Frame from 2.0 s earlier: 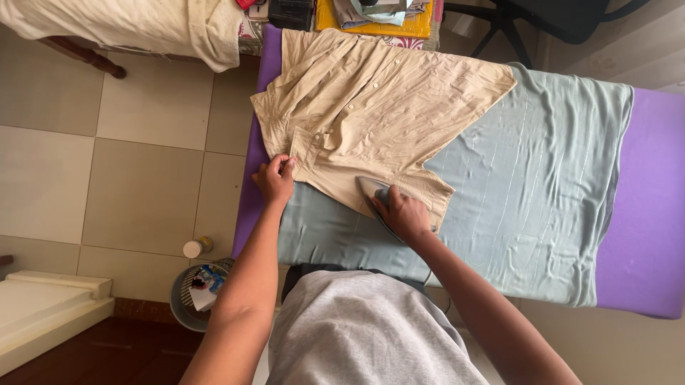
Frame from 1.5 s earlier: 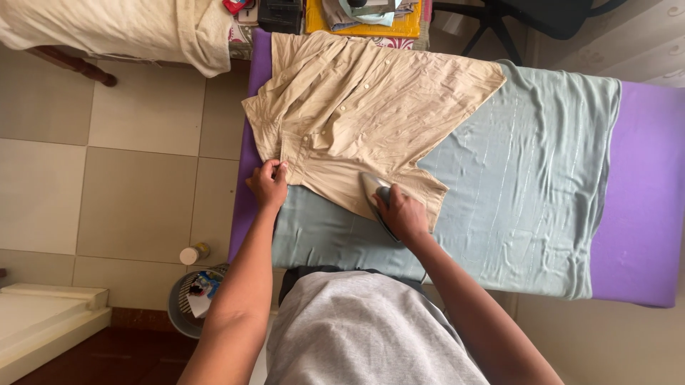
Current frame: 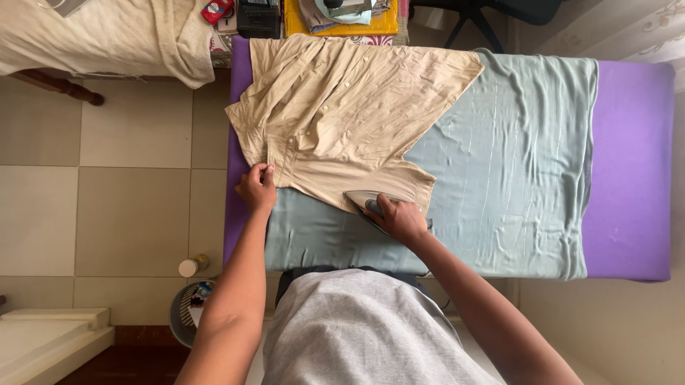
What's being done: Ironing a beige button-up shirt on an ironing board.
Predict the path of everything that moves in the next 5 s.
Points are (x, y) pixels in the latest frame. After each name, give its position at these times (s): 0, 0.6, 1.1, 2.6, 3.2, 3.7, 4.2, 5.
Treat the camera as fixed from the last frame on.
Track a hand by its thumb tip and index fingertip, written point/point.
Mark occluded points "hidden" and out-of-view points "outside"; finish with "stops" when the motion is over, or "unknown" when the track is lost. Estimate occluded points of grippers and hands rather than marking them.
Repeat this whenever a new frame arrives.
steam iron: (380, 209) (381, 213) (330, 200) (329, 198) (353, 190) (407, 200) (405, 204) (399, 194)
beige button-up shirt: (342, 118) (344, 117) (343, 117) (342, 116) (344, 116) (342, 116) (343, 113) (350, 98)
left hand: (273, 166)/(268, 168) (274, 166)/(270, 169) (274, 165)/(269, 167) (279, 174)/(279, 184) (280, 176)/(280, 186) (279, 176)/(279, 183) (290, 174)/(280, 185) (405, 139)/(401, 138)
right hand: (366, 213)/(383, 206) (365, 219)/(382, 211) (309, 201)/(326, 193) (308, 198)/(326, 192) (336, 188)/(355, 183) (400, 189)/(419, 194) (399, 192)/(417, 201) (401, 179)/(396, 200)

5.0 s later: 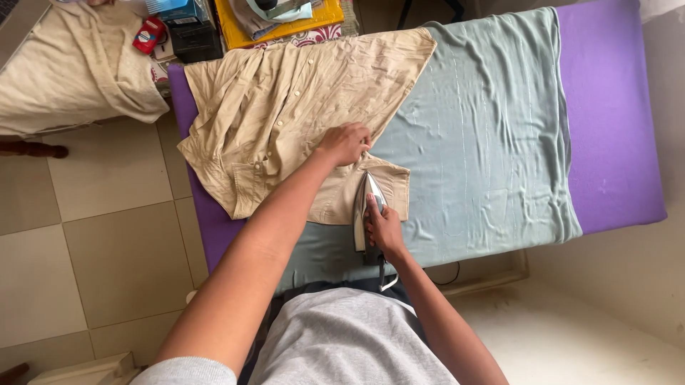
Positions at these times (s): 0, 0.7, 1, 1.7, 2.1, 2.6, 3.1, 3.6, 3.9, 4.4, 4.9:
steam iron: (370, 212) (366, 198) (366, 197) (369, 204) (367, 216) (362, 207) (356, 200) (355, 208) (379, 216) (394, 219) (390, 204)
beige button-up shirt: (303, 115) (304, 113) (302, 121) (302, 128) (301, 130) (298, 130) (299, 132) stops
left hand: (369, 148)/(365, 147) (360, 142)/(355, 141) (310, 174)/(306, 175) (282, 216)/(266, 218) (276, 207)/(278, 206) (306, 211)/(308, 213) (288, 214)/(296, 222) (283, 214)/(289, 235) stops
right hand: (370, 197)/(368, 219) (374, 175)/(368, 202) (372, 168)/(367, 193) (382, 171)/(373, 194) (379, 182)/(371, 206) (372, 174)/(365, 195) (370, 166)/(359, 188) (366, 177)/(357, 198) (388, 185)/(380, 208) (404, 190)/(400, 213) (397, 174)/(396, 199)

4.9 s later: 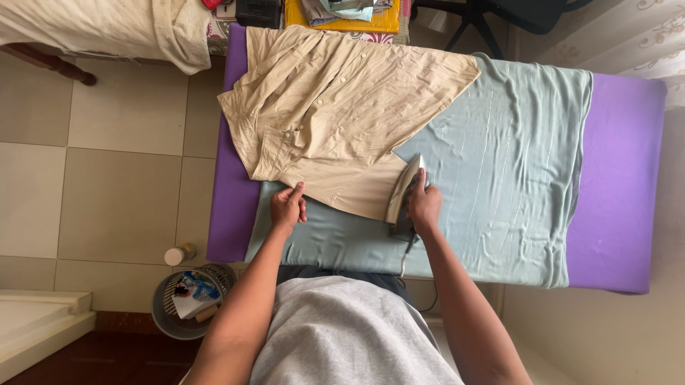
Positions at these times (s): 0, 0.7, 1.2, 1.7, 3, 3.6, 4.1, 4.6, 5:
steam iron: (406, 197) (370, 196) (376, 195) (366, 209) (331, 193) (325, 184) (370, 205) (341, 200) (359, 200)
beige button-up shirt: (338, 111) (340, 113) (339, 116) (343, 121) (344, 123) (348, 123) (346, 120) stops
left hand: (303, 182)/(302, 204) (290, 178)/(293, 193) (279, 174)/(284, 185) (279, 177)/(279, 191) stops
right hand: (419, 169)/(412, 193) (391, 166)/(378, 186) (395, 165)/(383, 184) (359, 207)/(377, 203) (316, 196)/(335, 187) (309, 186)/(329, 180) (361, 209)/(377, 195) (325, 203)/(341, 192) (347, 205)/(364, 193)

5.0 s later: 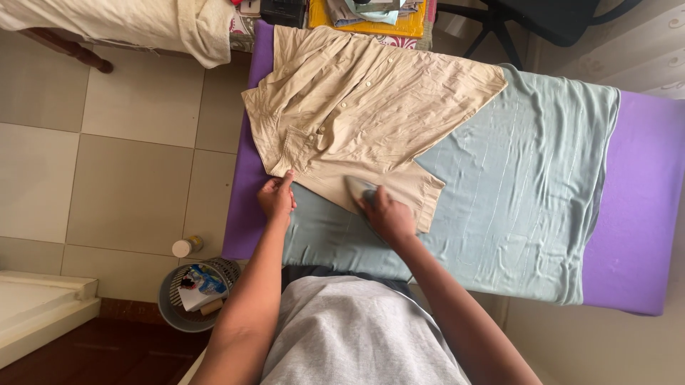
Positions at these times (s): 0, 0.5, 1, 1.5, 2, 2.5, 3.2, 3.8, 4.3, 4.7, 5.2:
steam iron: (370, 200) (432, 206) (440, 222) (410, 226) (339, 213) (366, 227) (414, 219) (453, 234) (521, 257) (557, 254) (581, 249)
left hand: (292, 170)/(289, 187) (293, 170)/(288, 186) (293, 170)/(288, 185) (291, 171)/(288, 185) (291, 171)/(289, 185) (291, 171)/(289, 186) (291, 171)/(288, 186) (292, 171)/(289, 186) (293, 171)/(290, 185) (337, 187)/(326, 179) (328, 184)/(327, 180)
right hand: (358, 204)/(376, 193) (416, 188)/(434, 195) (427, 202)/(444, 212) (381, 211)/(399, 207) (328, 199)/(344, 191) (368, 212)/(385, 203) (407, 198)/(425, 205) (435, 209)/(452, 216) (477, 220)/(492, 222) (514, 219)/(529, 219) (538, 234)/(555, 228)

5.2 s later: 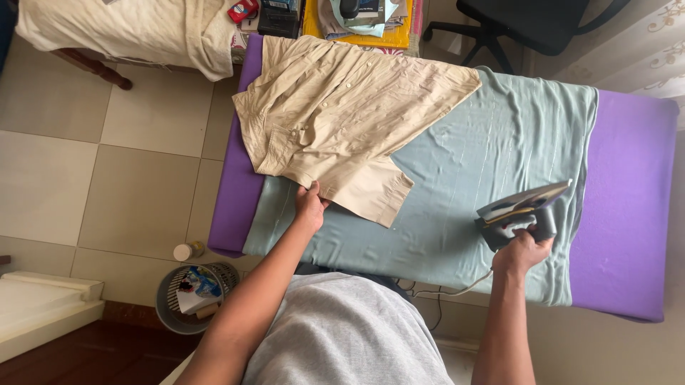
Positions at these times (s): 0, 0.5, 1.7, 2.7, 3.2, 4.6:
steam iron: (522, 216) (513, 247) (496, 253) stops
beige button-up shirt: (345, 120) (345, 120) (343, 115) (316, 110) (421, 3) (349, 123)
left hand: (317, 181)/(317, 178) (303, 174)/(309, 172) (280, 190)/(289, 194) (205, 137)/(215, 138) unknown
right hand: (518, 230)/(534, 223) (506, 256)/(515, 252) (433, 141)/(431, 142) (456, 103)/(447, 104) outside (316, 219)/(321, 221)

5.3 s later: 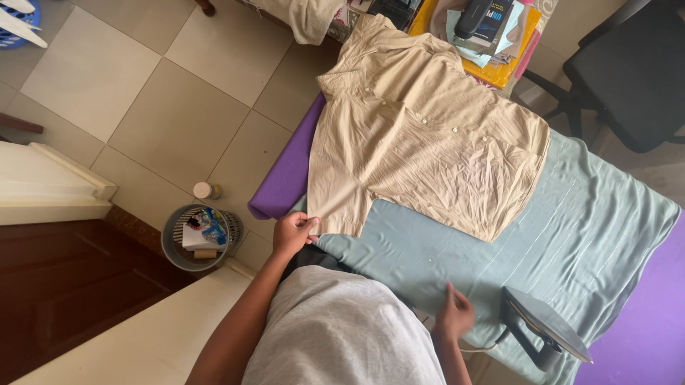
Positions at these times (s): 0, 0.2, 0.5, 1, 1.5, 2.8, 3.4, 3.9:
steam iron: (542, 326) (542, 326) (541, 321) (388, 233) (336, 189) (318, 187) (315, 199) (336, 199)
beige button-up shirt: (426, 137) (426, 135) (426, 130) stops
left hand: (318, 217)/(312, 221) (315, 215)/(310, 219) (312, 213)/(308, 215) (311, 215)/(307, 217) (311, 211)/(310, 214) (321, 145)/(316, 145) stops
right hand: (448, 284)/(454, 294) (489, 317)/(514, 353) (528, 327)/(534, 337) (392, 232)/(410, 230) (340, 193)/(358, 192) (323, 215)/(344, 215) (318, 206)/(340, 210) (334, 204)/(355, 209)

